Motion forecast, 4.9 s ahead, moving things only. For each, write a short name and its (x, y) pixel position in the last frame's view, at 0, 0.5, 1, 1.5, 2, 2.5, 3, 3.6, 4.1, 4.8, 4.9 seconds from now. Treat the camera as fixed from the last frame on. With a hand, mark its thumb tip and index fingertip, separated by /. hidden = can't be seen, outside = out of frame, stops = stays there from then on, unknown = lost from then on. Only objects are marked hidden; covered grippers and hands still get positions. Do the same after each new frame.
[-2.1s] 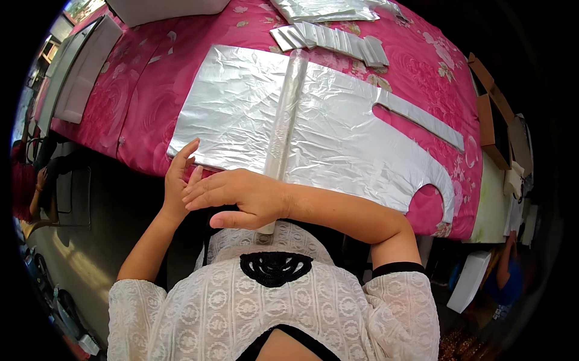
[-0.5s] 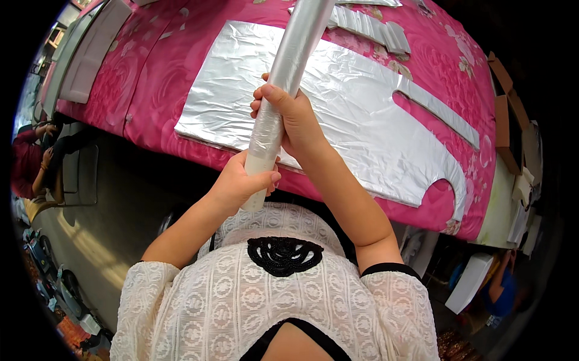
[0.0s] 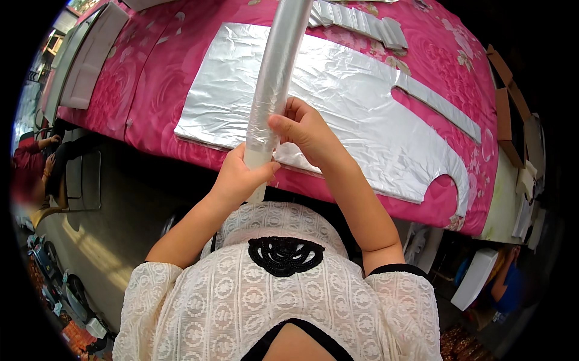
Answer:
white plastic pipe: (270, 96) (270, 96) (284, 103) (309, 110) (282, 158) (288, 153) (278, 190) (330, 128) (328, 131) (340, 139) (338, 137)
translucent plastic apron: (276, 68) (287, 72) (293, 78) (325, 84) (304, 137) (315, 129) (385, 115) (347, 104) (343, 102) (334, 118) (334, 117)
left hand: (279, 166)/(273, 153) (274, 159)/(269, 146) (287, 174)/(290, 165) (278, 146)/(291, 152) (258, 197)/(253, 193) (253, 207)/(254, 192) (219, 216)/(229, 204) (298, 172)/(323, 145) (317, 211)/(330, 167) (319, 204)/(338, 163) (319, 204)/(337, 164)
right hand: (267, 118)/(271, 113) (275, 146)/(273, 144) (283, 148)/(280, 144) (268, 178)/(277, 148) (347, 89)/(344, 92) (365, 83)/(364, 87) (435, 89)/(433, 92) (378, 66)/(378, 69) (338, 126)/(339, 105) (355, 148)/(349, 126) (351, 144)/(344, 122)

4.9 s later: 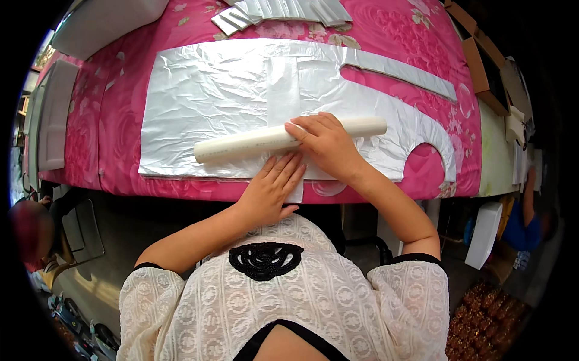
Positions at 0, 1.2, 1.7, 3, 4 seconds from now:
white plastic pipe: (291, 136) (286, 62) stops
translucent plastic apron: (284, 116) (283, 138) (284, 117) (287, 122) (280, 121)
left hand: (293, 206)/(301, 162) (264, 182)/(280, 163) (265, 131)/(263, 116) (269, 143)/(284, 127) (261, 130)/(245, 103)
right hand: (309, 139)/(294, 119) (299, 155)/(284, 142) (297, 123)/(298, 131) (304, 131)/(289, 122) (289, 119)/(299, 130)

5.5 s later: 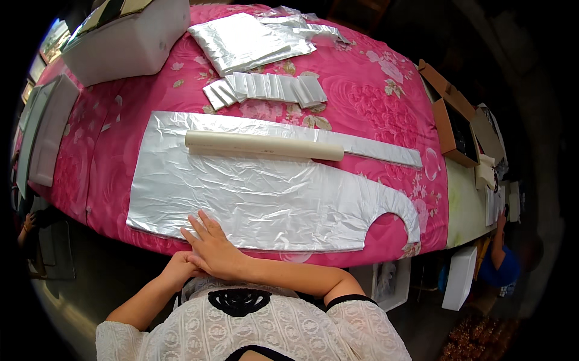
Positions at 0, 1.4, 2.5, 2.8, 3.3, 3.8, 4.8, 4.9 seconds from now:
white plastic pipe: (264, 144) (281, 171) (288, 198) (290, 206) (290, 206) (290, 206) (292, 210) (294, 210)
translucent plastic apron: (270, 190) (270, 190) (300, 190) (318, 207) (305, 211) (288, 205) (263, 191) (253, 195)
left hand: (206, 260)/(212, 259) (259, 231)/(260, 201) unknown
right hand: (192, 257)/(188, 232) (307, 224)/(314, 201) (406, 211)/(409, 209) (377, 220)/(383, 220) (298, 244)/(305, 226) (413, 224)/(411, 223) (282, 271)/(290, 267) (283, 272)/(292, 269)

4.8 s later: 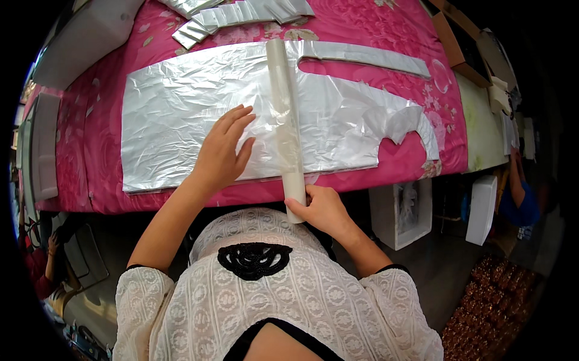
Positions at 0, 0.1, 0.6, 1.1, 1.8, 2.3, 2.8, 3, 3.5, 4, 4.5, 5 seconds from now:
white plastic pipe: (287, 128) (289, 129) (291, 125) (291, 125) (291, 125) (293, 127) (191, 146) (175, 148) (140, 163) (128, 156) (169, 142) (200, 135)
translucent plastic apron: (249, 113) (239, 120) (239, 114) (240, 115) (219, 108) (212, 114) (158, 128) (167, 128) (139, 134) (131, 128) (170, 104) (205, 104)
left hand: (244, 138)/(248, 115) (276, 151)/(275, 118) (278, 160)/(276, 123) unknown
right hand: (289, 202)/(299, 197) (291, 203)/(301, 199) (285, 90)/(296, 100) (400, 41)/(388, 32) (121, 158)/(127, 130) (305, 159)/(293, 134) (169, 204)/(161, 197) (192, 147)/(179, 130) (132, 157)/(124, 141) (116, 127)/(129, 115) (155, 111)/(163, 103) (185, 119)/(198, 113)

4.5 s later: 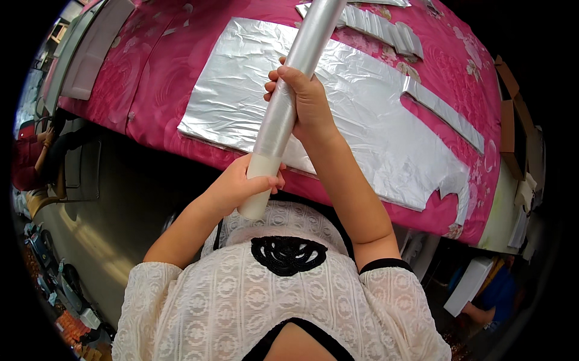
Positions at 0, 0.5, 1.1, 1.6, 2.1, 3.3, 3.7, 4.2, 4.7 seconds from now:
white plastic pipe: (282, 106) (309, 115) (291, 157) (285, 162) (266, 185) (327, 131) (412, 92) (329, 115) (343, 65)
translucent plastic apron: (297, 70) (324, 90) (311, 140) (309, 144) (391, 118) (339, 109) (340, 118) (325, 135) (323, 138)
left hand: (280, 181)/(281, 165) (292, 181)/(291, 171) (260, 196)/(265, 200) (255, 199)/(259, 202) (228, 226)/(231, 216) (313, 209)/(321, 161) (316, 205)/(329, 153) (306, 192)/(326, 170) (294, 195)/(316, 183)
right hand: (280, 68)/(279, 64) (298, 92)/(303, 92) (374, 75)/(374, 72) (351, 98)/(351, 102) (437, 99)/(434, 102) (335, 131)/(336, 108) (413, 125)/(424, 108) (337, 126)/(332, 102) (335, 128)/(325, 104)

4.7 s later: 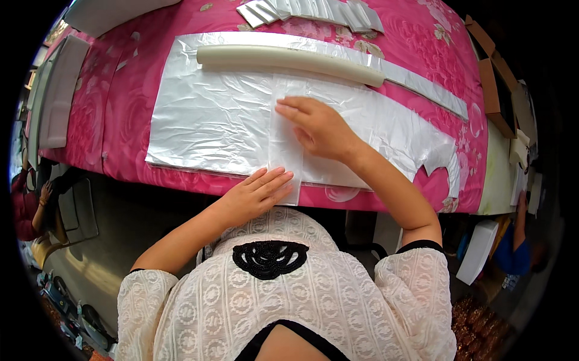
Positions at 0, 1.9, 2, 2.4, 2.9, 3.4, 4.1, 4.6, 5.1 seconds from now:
translucent plastic apron: (286, 140) (289, 113) (289, 113) (287, 128) (287, 134) (282, 118) (289, 118) (279, 119) (271, 123)
left hand: (270, 202)/(289, 186) (286, 149)/(285, 112) (284, 147)/(285, 112) (275, 159)/(286, 146) (272, 161)/(279, 135) (271, 127)/(243, 100) (309, 151)/(282, 98) (305, 153)/(282, 97) (250, 210)/(253, 207)
right hand: (298, 126)/(281, 105) (301, 129)/(293, 105) (302, 128)/(291, 105) (305, 143)/(289, 135) (304, 145)/(294, 138) (294, 117)/(298, 128) (292, 116)/(299, 129) (313, 135)/(319, 132) (238, 140)/(248, 103)

